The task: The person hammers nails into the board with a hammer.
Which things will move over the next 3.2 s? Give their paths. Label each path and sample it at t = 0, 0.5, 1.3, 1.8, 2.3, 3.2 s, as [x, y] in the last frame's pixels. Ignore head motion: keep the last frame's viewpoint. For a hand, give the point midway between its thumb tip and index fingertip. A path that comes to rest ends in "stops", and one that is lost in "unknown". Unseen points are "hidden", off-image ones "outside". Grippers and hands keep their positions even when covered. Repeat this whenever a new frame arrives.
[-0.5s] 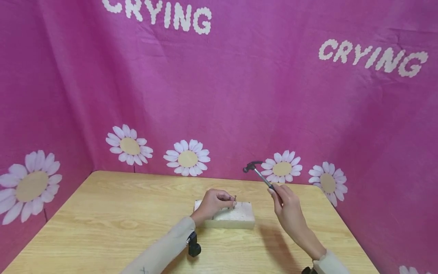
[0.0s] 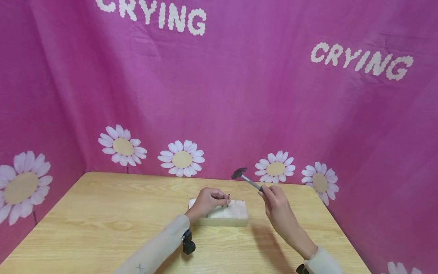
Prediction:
claw hammer with metal shaft and black grip: [252, 183] [244, 191] [249, 186] [256, 176] [241, 195] [263, 198]
right hand: [259, 193] [256, 193] [258, 191] [260, 188] [253, 195] [268, 204]

